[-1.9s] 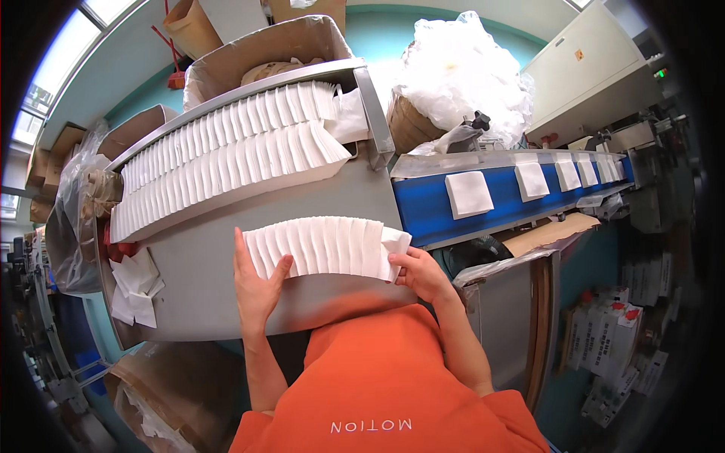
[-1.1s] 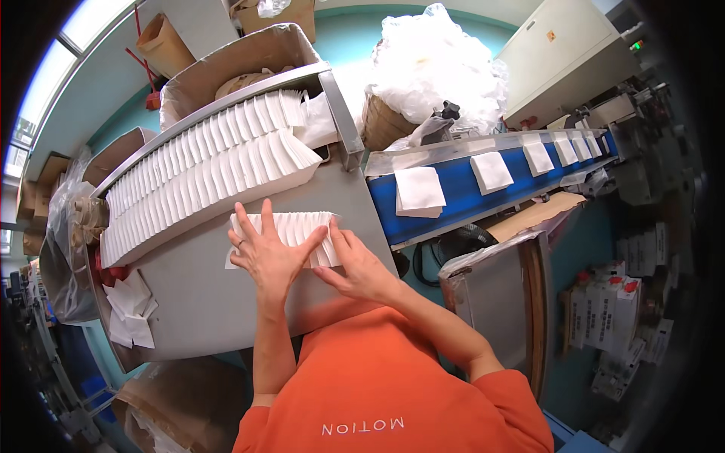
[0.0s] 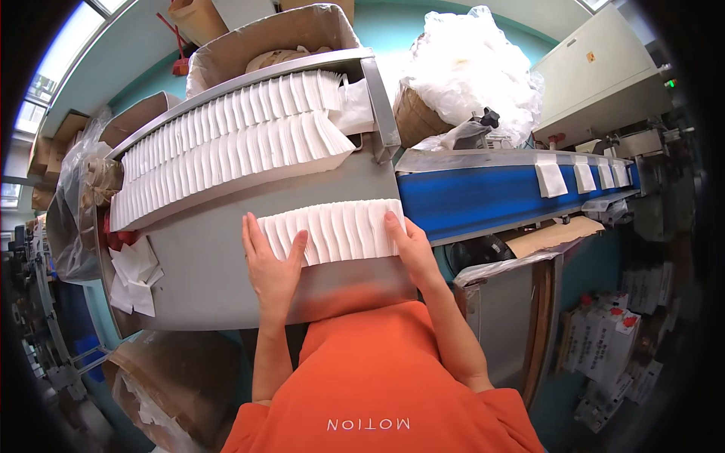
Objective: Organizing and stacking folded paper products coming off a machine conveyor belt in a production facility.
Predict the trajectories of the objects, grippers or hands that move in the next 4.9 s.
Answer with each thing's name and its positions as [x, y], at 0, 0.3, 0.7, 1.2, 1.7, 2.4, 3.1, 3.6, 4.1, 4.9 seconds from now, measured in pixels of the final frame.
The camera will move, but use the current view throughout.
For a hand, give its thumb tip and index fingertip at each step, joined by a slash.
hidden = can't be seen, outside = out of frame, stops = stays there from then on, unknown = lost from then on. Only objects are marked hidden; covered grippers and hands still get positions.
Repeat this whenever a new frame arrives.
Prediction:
row of folded white napkins: [331, 231] [334, 237] [332, 237] [335, 231] [341, 230] [338, 234] [354, 231] [348, 233] [362, 232] [355, 234]
left hand: [306, 234]/[249, 211] [313, 241]/[257, 215] [329, 250]/[274, 212] [340, 253]/[284, 212] [357, 256]/[301, 209] [348, 250]/[299, 209] [365, 255]/[330, 211] [363, 253]/[329, 209] unknown
right hand: [389, 216]/[378, 220] [417, 225]/[410, 223] [401, 232]/[388, 233] [387, 232]/[378, 232] [389, 224]/[378, 228] [385, 248]/[378, 247] [418, 219]/[407, 222] [419, 223]/[409, 222] [376, 228]/[379, 225] [384, 241]/[377, 241]

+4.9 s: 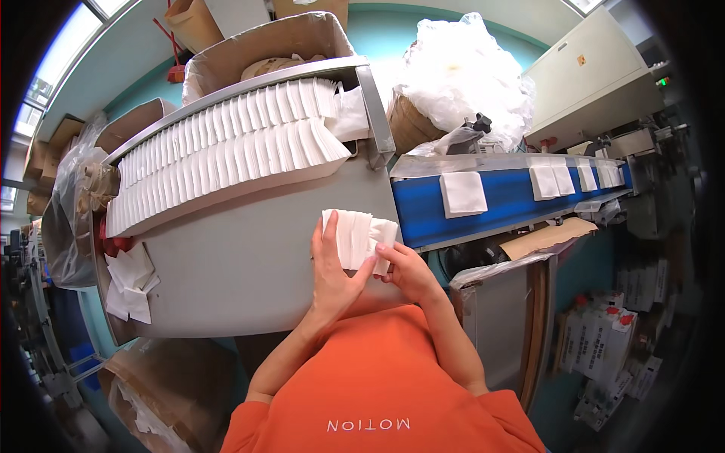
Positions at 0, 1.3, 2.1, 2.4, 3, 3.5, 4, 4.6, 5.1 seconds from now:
row of folded white napkins: [352, 239] [313, 233] [339, 227] [360, 247] hidden hidden hidden hidden hidden
tape-wrapped cylindrical weight: hidden hidden hidden hidden [480, 400] [493, 390] [512, 413] outside outside
left hand: [372, 258]/[333, 214] [288, 249]/[306, 229] [349, 244]/[332, 226] [345, 242]/[349, 238] [345, 243]/[342, 228] [483, 418]/[504, 411] [509, 431]/[526, 415] outside/[515, 452] outside
right hand: [381, 246]/[373, 246] [383, 246]/[377, 246] [390, 235]/[384, 231] [362, 250]/[359, 253] [347, 356]/[349, 352] outside [511, 433]/[519, 428] outside outside

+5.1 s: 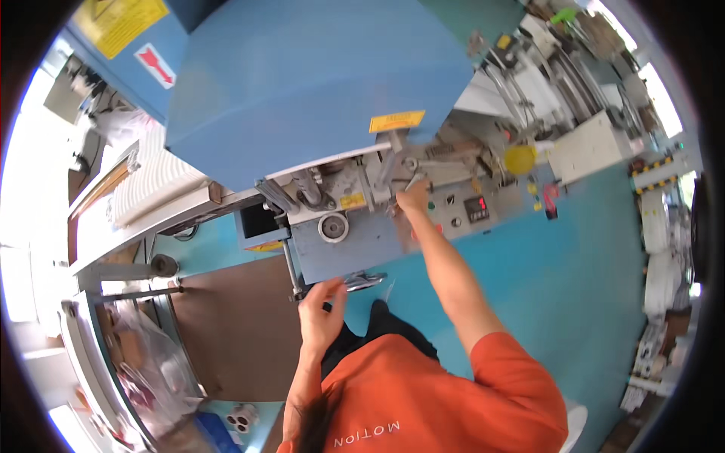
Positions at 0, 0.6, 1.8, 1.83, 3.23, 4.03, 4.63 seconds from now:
small steel wrench: [412, 181] [413, 223] [385, 211] [384, 209] [381, 204] [384, 207] [420, 177]
left hand: [342, 290]/[339, 282] [373, 223]/[379, 227] [369, 215]/[377, 211] [370, 214]/[377, 211] [366, 209]/[382, 209] [366, 209]/[382, 211] [405, 239]/[410, 240]
right hand: [397, 194]/[416, 187] [426, 227]/[427, 230] [398, 207]/[402, 207] [399, 207]/[402, 207] [392, 200]/[395, 197] [398, 212]/[400, 212] [417, 221]/[419, 208]

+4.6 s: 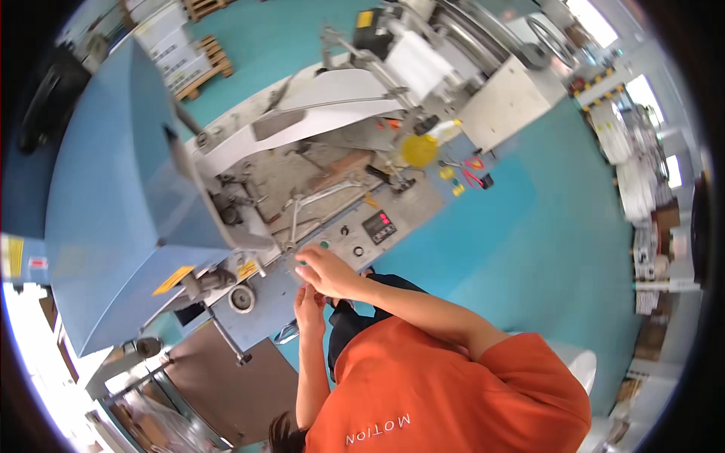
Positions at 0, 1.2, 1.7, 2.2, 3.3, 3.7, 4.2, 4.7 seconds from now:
left hand: [308, 282]/[315, 279] [472, 303]/[463, 306] [413, 311]/[412, 314] [452, 265]/[451, 268] [502, 243]/[492, 245] [486, 295]/[477, 302] [502, 306]/[499, 310] [492, 300]/[488, 305]
right hand: [305, 270]/[305, 253] [466, 192]/[470, 190] [480, 221]/[482, 232] [509, 93]/[518, 78] [509, 88]/[509, 67] [505, 161]/[504, 160] [465, 197]/[471, 190] [480, 200]/[477, 203]

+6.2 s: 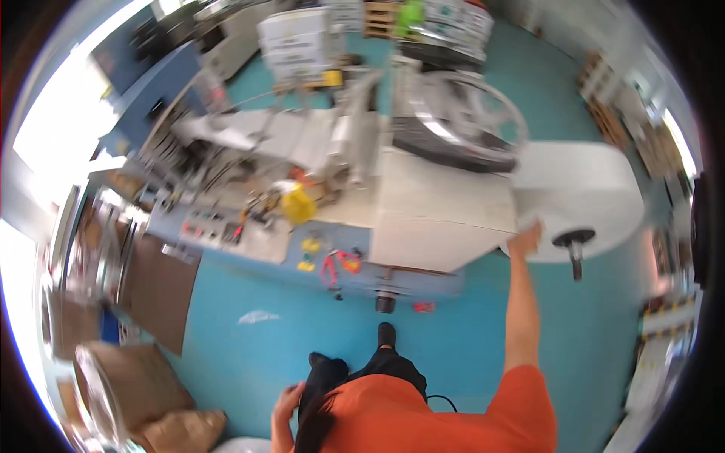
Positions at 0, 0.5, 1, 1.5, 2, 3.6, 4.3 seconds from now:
black star adjustment knob: [253, 220] [253, 220] [260, 219] [267, 223] [279, 221] [255, 223] [255, 223]
left hand: [301, 387]/[301, 389] outside [159, 393]/[163, 391] [230, 389]/[224, 387] [240, 376]/[221, 376] [204, 362]/[206, 369] [233, 377]/[233, 375]
right hand: [514, 224]/[537, 218] [354, 337]/[358, 332] [262, 214]/[284, 211] [269, 221]/[287, 222] [286, 220]/[300, 217] [235, 130]/[240, 130] [300, 131]/[312, 132]

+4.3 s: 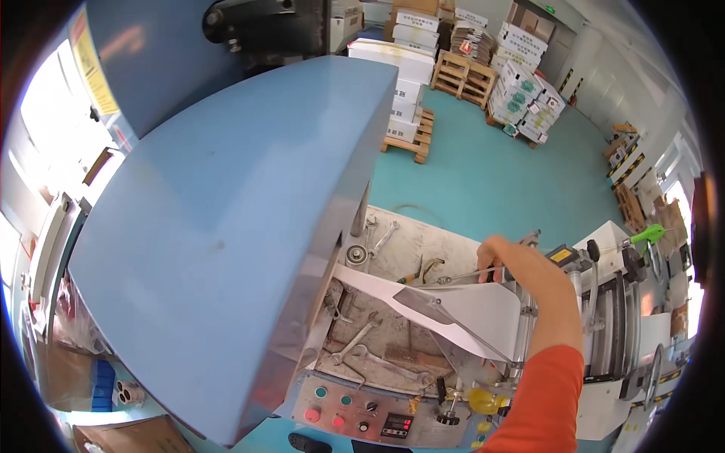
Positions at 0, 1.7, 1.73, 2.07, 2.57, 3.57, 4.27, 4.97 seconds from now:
black star adjustment knob: [447, 419] [474, 407] [474, 405] [477, 398] [477, 393] hidden hidden hidden
left hand: outside outside outside outside outside [116, 337]/[117, 336] [100, 263]/[101, 262] [107, 197]/[113, 204]
right hand: [480, 282]/[485, 280] [470, 397]/[477, 399] [470, 396]/[478, 398] [469, 388]/[482, 387] [376, 449]/outside [133, 350]/[138, 345] [115, 273]/[115, 272] [124, 229]/[127, 236]

